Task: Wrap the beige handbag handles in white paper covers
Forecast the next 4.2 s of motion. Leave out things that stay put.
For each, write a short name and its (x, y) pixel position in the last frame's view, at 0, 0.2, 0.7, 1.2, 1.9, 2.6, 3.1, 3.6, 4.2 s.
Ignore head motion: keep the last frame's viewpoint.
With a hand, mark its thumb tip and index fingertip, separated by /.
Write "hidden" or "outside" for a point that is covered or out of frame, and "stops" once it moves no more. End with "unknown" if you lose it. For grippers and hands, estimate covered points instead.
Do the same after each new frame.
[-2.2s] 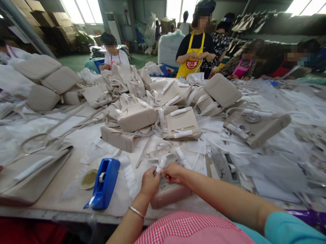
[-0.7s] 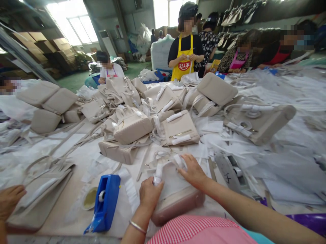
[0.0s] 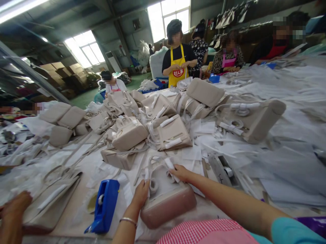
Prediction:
left hand: (148, 179)/(150, 183) (142, 178)/(142, 174) (146, 168)/(147, 172) (143, 190)/(144, 195) (152, 182)/(151, 188) (150, 185)/(151, 192) (140, 178)/(143, 174) (144, 169)/(147, 170) (150, 189)/(150, 191)
right hand: (170, 170)/(171, 172) (174, 160)/(171, 157) (169, 160)/(171, 164) (177, 164)/(177, 167) (171, 177)/(173, 173) (157, 191)/(147, 183) (155, 190)/(145, 184) (167, 158)/(167, 161) (172, 172)/(175, 169)

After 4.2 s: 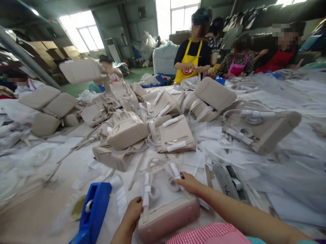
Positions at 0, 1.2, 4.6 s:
beige handbag with gold clasp: (166, 200) (166, 204) (176, 191)
right hand: (176, 180)/(177, 176) (188, 193)/(184, 188) (188, 183)/(188, 181)

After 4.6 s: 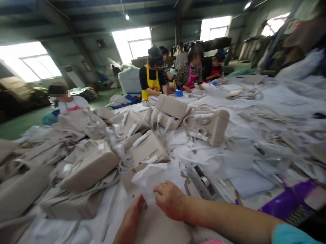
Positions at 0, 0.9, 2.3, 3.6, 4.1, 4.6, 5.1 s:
white protective paper sheet: (155, 178) (149, 208) (151, 205) (156, 208) stops
small white paper roll: hidden hidden hidden hidden (175, 177) (143, 164) (130, 196)

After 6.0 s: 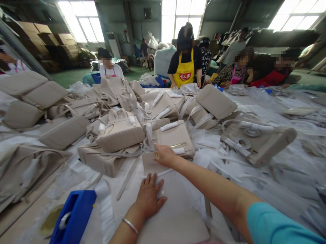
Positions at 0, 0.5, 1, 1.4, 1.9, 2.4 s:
beige handbag with gold clasp: (168, 207) (166, 218) (167, 217) (167, 215) (164, 217) (186, 241)
white protective paper sheet: (168, 190) (168, 190) (168, 190) (168, 190) (159, 201) (171, 182)
left hand: (165, 199)/(163, 180) (164, 201)/(164, 183) (148, 204)/(140, 200) (148, 206)/(142, 207) (148, 195)/(145, 202) (173, 201)/(173, 194)
right hand: (154, 159)/(156, 148) (161, 183)/(161, 186) (161, 191)/(164, 196) (166, 200)/(160, 198) (168, 207)/(159, 196) (171, 206)/(168, 195)

